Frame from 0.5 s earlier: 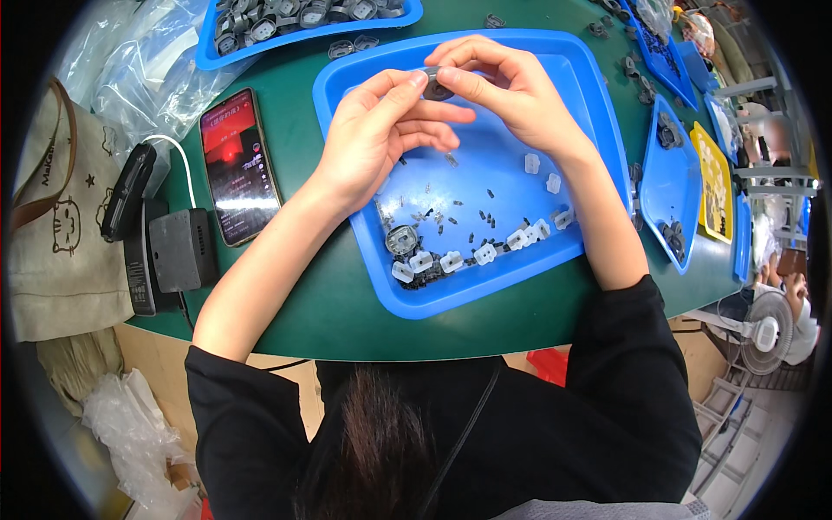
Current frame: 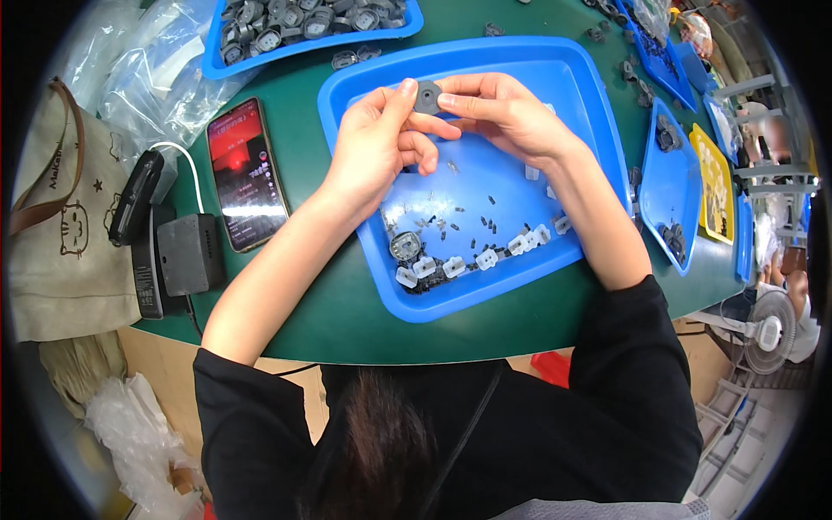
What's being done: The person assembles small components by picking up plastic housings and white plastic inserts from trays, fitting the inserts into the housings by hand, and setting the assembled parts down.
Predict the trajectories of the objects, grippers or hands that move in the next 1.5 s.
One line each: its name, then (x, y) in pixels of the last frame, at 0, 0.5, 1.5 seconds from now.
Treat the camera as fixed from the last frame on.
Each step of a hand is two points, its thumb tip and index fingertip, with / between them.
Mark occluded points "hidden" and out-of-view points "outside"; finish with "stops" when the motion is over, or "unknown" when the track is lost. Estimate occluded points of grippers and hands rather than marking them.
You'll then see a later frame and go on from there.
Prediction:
dark gray plastic housing: (428, 97) outside hidden
left hand: (407, 79)/(427, 105) (403, 80)/(432, 89) (460, 127)/(459, 116)
right hand: (442, 101)/(421, 101) outside (544, 109)/(534, 88)

